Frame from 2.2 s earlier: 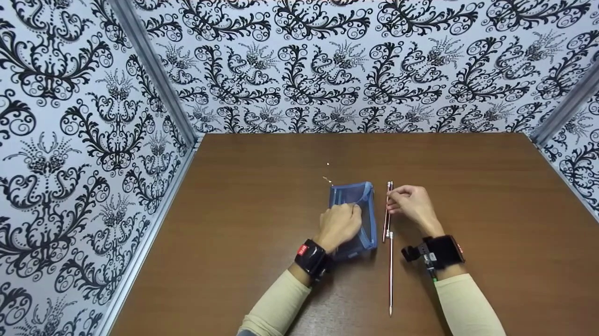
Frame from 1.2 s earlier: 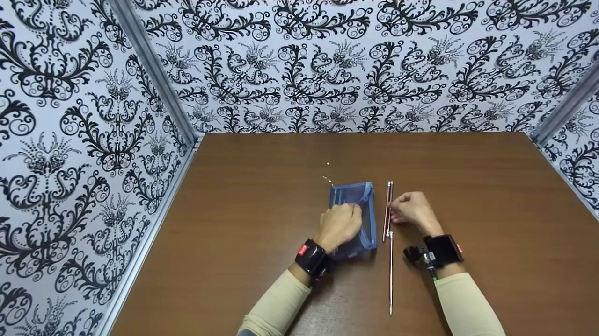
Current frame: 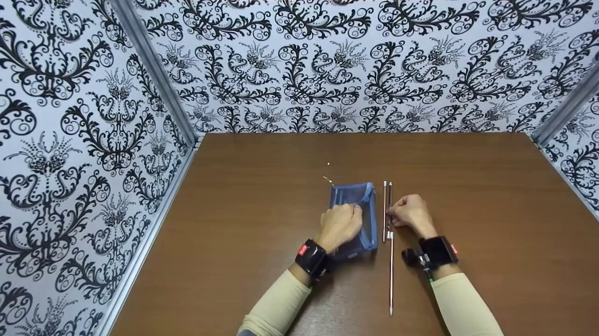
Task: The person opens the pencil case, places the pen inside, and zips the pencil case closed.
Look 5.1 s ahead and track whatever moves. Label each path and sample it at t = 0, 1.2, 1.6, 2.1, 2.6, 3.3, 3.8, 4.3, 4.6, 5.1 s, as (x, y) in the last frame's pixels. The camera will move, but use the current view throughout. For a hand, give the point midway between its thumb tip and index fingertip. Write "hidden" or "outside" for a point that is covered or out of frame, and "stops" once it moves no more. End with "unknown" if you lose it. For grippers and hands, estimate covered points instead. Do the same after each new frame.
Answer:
black striped pencil: (389, 210) (391, 210) (391, 209) (392, 207) (392, 204) (393, 200) (394, 195) (395, 192) (395, 190) (397, 187)
right hand: (392, 214) (391, 215) (392, 214) (392, 212) (391, 209) (393, 205) (395, 199) (397, 197) stops

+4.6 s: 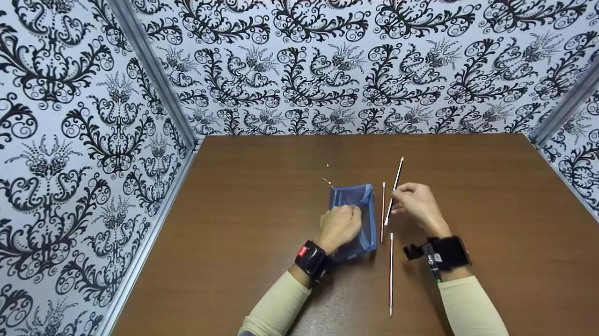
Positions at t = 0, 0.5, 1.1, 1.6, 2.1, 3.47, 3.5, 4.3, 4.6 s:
right hand: (396, 196) (397, 195) (396, 193) (394, 192) (392, 192) (386, 195) stops

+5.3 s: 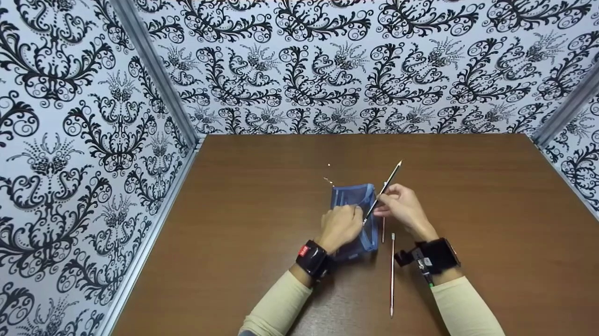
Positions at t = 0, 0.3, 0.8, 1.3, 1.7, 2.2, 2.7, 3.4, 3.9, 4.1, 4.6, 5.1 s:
black striped pencil: (382, 192) (381, 193) (378, 195) (377, 196) (376, 197) (374, 198) (372, 200) (369, 203) (370, 204) (368, 205) (368, 207) (366, 213)
right hand: (382, 200) (381, 200) (379, 202) (377, 204) (377, 204) (374, 206) (374, 207) (372, 209) (371, 209) stops

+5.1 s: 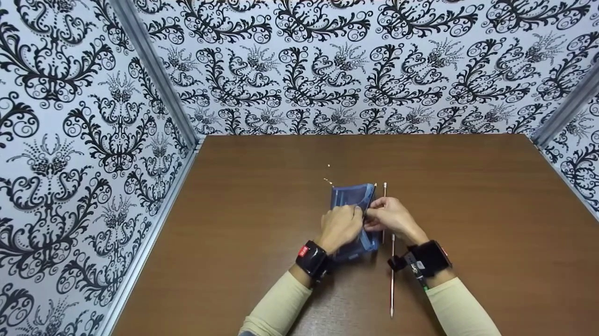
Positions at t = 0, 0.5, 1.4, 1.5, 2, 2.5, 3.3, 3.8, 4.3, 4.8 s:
right hand: (368, 214) (368, 215) (363, 222) (363, 222) (369, 218) (376, 214) (385, 211) (385, 214) (385, 218) (386, 219)

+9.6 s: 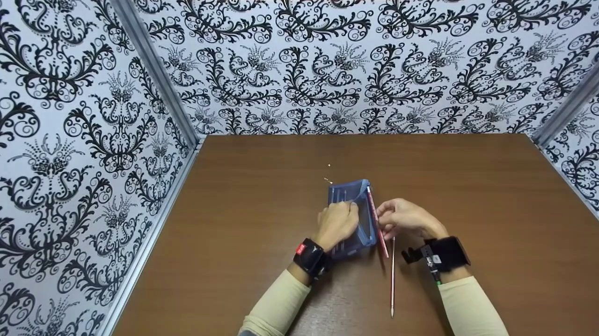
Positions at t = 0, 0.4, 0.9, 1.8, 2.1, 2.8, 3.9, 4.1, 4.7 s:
red striped pencil: (378, 222) (377, 222) (375, 216) (368, 211) stops
right hand: (379, 225) (378, 221) (375, 214) stops

